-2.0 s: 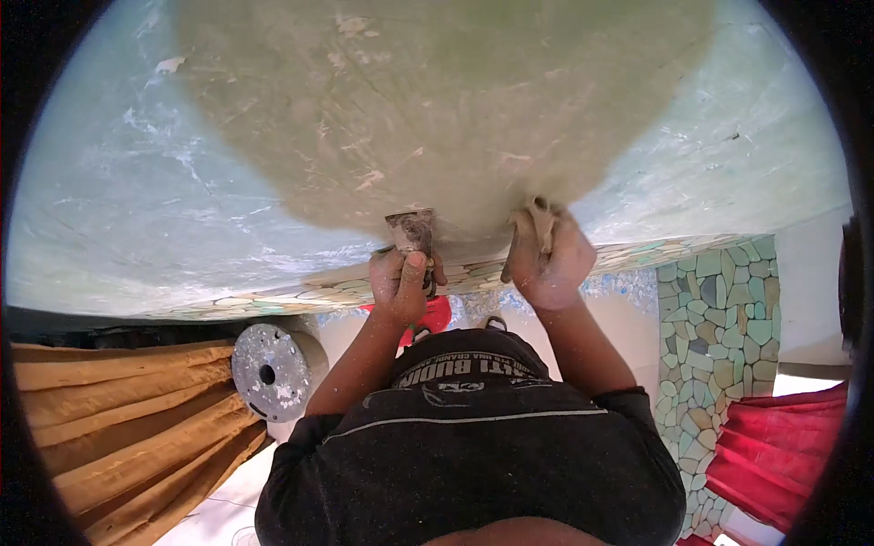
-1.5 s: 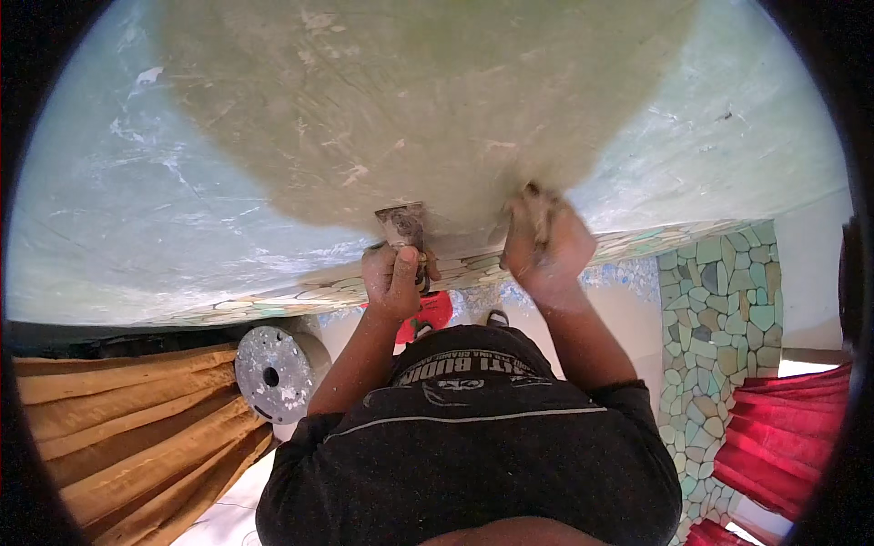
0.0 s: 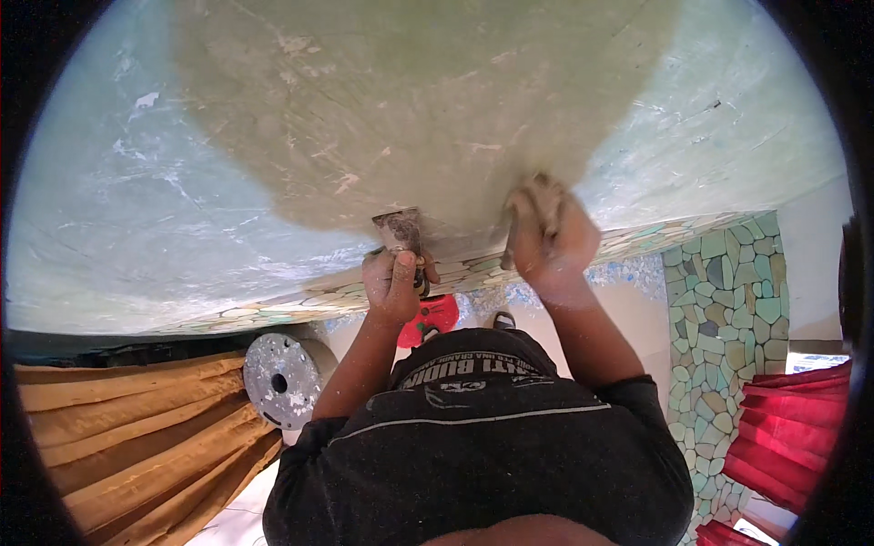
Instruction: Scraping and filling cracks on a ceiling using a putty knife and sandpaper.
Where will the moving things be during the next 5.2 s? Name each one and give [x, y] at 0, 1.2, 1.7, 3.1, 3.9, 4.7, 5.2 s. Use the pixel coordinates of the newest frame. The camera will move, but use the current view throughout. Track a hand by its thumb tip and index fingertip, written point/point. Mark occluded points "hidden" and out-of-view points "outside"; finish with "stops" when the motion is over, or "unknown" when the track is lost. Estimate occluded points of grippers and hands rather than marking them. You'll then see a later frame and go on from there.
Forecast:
folded sheet of sandpaper: [546, 202] [564, 164] [537, 179] [582, 75] [590, 180] [497, 188] [490, 209]
right hand: [527, 195]/[531, 185] [520, 167]/[533, 167] [492, 183]/[509, 168] [514, 104]/[539, 102] [558, 234]/[569, 189] [483, 238]/[498, 181] [479, 245]/[496, 194]

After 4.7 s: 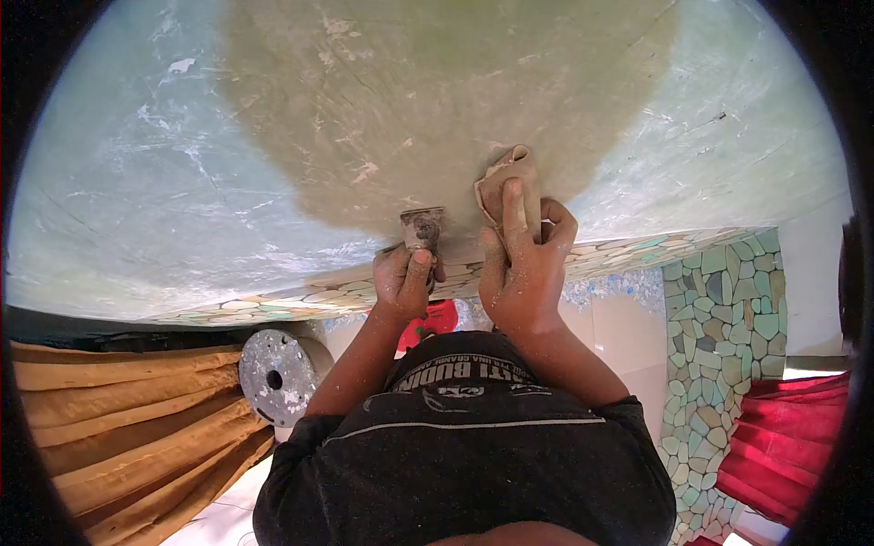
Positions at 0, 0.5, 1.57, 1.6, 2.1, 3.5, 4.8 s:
folded sheet of sandpaper: [507, 190] [498, 211] [538, 251] [541, 255] [519, 189] [485, 225] [497, 128]
right hand: [491, 239]/[508, 183] [486, 246]/[506, 196] [505, 241]/[514, 220] [503, 245]/[510, 219] [508, 230]/[518, 199] [483, 245]/[486, 222] [494, 207]/[502, 166]

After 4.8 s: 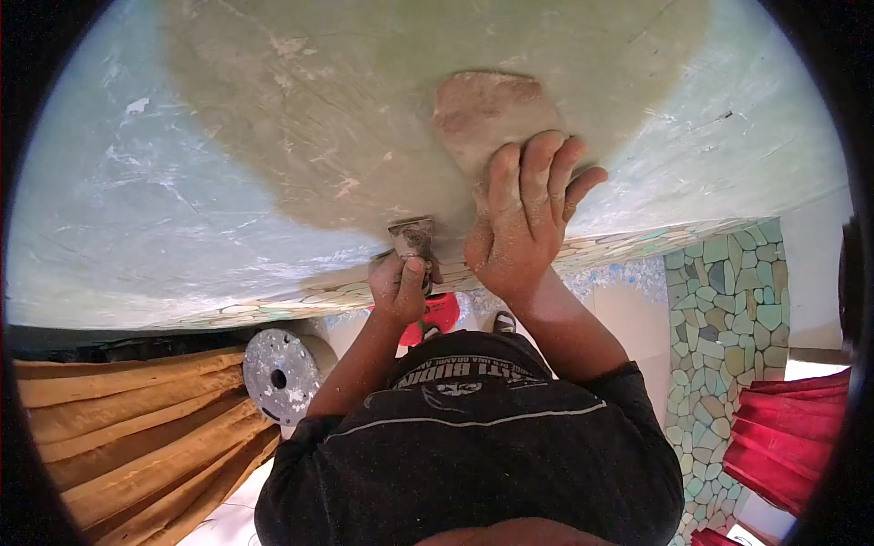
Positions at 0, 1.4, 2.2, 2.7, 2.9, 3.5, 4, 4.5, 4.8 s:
metal putty knife with black and yellow handle: [412, 248] [408, 250] [434, 233] [460, 222] [472, 230] [523, 190] [590, 208] [594, 197] [601, 198]
folded sheet of sandpaper: [494, 126] [461, 212] [468, 261] [480, 253] [485, 254] [525, 251] [563, 250] [568, 250] [578, 253]
left hand: [417, 256]/[433, 258] [416, 254]/[431, 261] [445, 270]/[455, 256] [472, 306]/[472, 242] [485, 297]/[466, 233] [537, 298]/[523, 228] [573, 268]/[562, 225] [577, 265]/[565, 229] [591, 269]/[575, 223]
right hand: [493, 208]/[500, 166] [494, 245]/[475, 212] [491, 278]/[487, 260] [492, 275]/[499, 257] [499, 272]/[491, 250] [540, 271]/[551, 255] [599, 238]/[590, 230] [607, 202]/[586, 208] [609, 201]/[589, 208]

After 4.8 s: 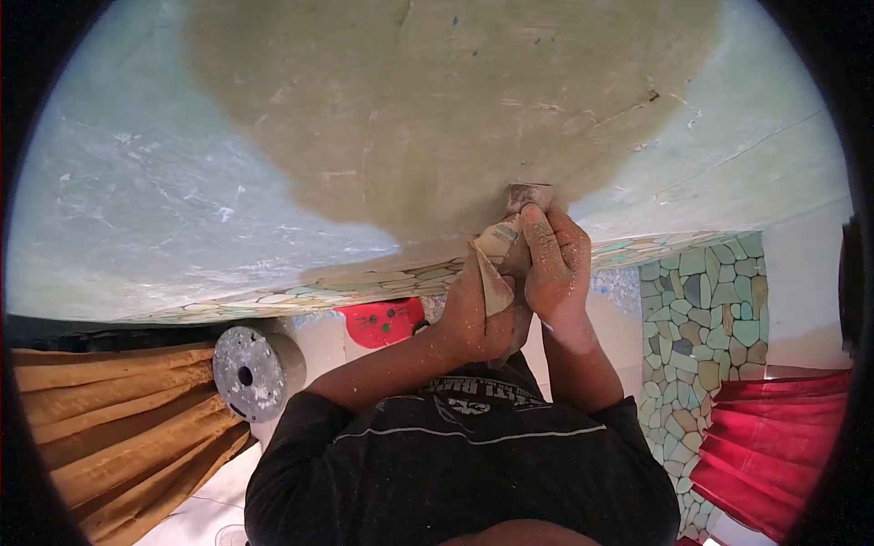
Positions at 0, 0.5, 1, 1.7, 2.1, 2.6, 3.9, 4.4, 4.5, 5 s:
metal putty knife with black and yellow handle: [524, 207] [520, 206] [515, 200] [518, 205] [518, 200] [520, 202] [526, 186] [524, 186] [523, 189] [505, 218]
folded sheet of sandpaper: [498, 266] [496, 269] [489, 264] [495, 264] [492, 260] [493, 263] [492, 252] [491, 250] [492, 251] [474, 260]
left hand: [513, 283]/[497, 234] [510, 285]/[496, 252] [494, 277]/[488, 253] [501, 281]/[487, 234] [502, 283]/[483, 234] [499, 286]/[483, 244] [501, 277]/[494, 226] [499, 275]/[496, 225] [498, 273]/[496, 223] [484, 275]/[482, 239]
right hand: [529, 210]/[508, 218] [529, 213]/[510, 222] [526, 206]/[508, 218] [525, 205]/[508, 219] [526, 204]/[507, 209] [528, 206]/[510, 218] [534, 199]/[511, 206] [533, 192]/[512, 205] [534, 192]/[513, 203] [500, 224]/[491, 224]

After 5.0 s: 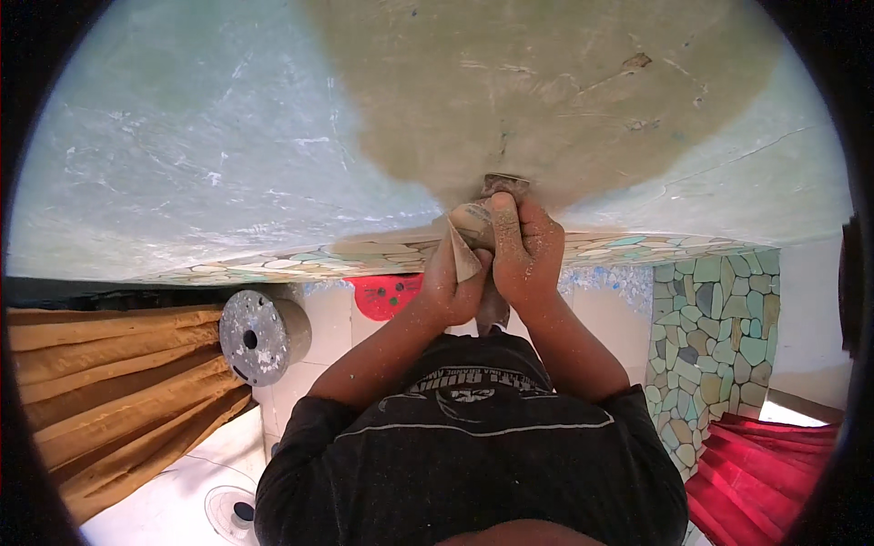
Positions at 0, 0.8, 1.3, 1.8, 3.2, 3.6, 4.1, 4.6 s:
metal putty knife with black and yellow handle: [504, 195] [517, 192] [535, 242] [533, 232] [518, 222] [520, 216] [519, 221] [503, 232]
folded sheet of sandpaper: [471, 236] [482, 241] [490, 276] [494, 256] [495, 249] [497, 246] [496, 249] [481, 257]
left hand: [480, 252]/[480, 216] [497, 255]/[493, 220] [499, 277]/[508, 248] [493, 248]/[498, 230] [511, 248]/[509, 222] [509, 248]/[506, 220] [510, 245]/[509, 222] [496, 252]/[495, 234]
right hand: [495, 200]/[488, 200] [509, 196]/[498, 195] [543, 238]/[520, 239] [541, 233]/[523, 233] [522, 217]/[501, 217] [526, 211]/[505, 213] [524, 215]/[503, 217] [508, 227]/[490, 225]

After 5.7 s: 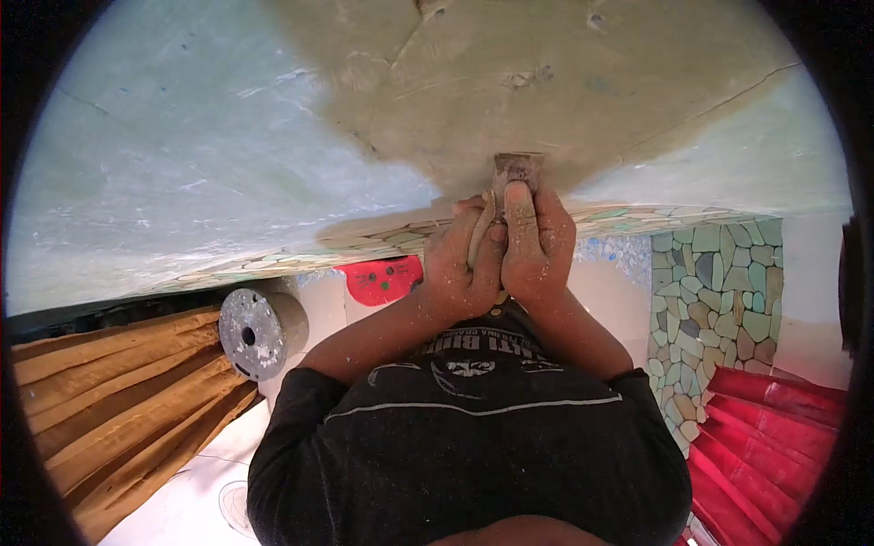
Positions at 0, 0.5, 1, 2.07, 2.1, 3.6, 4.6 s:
metal putty knife with black and yellow handle: [507, 198] [503, 199] [508, 209] [516, 201] [515, 199] [523, 177] [520, 184]
left hand: [497, 233]/[499, 202] [496, 237]/[490, 204] [499, 237]/[498, 210] [511, 234]/[510, 198] [509, 235]/[508, 197] [518, 227]/[519, 202] [507, 209]/[517, 197]
right hand: [512, 193]/[498, 197] [510, 193]/[493, 195] [514, 202]/[499, 198] [527, 190]/[511, 194] [527, 189]/[511, 194] [552, 149]/[520, 174] [549, 141]/[522, 177]

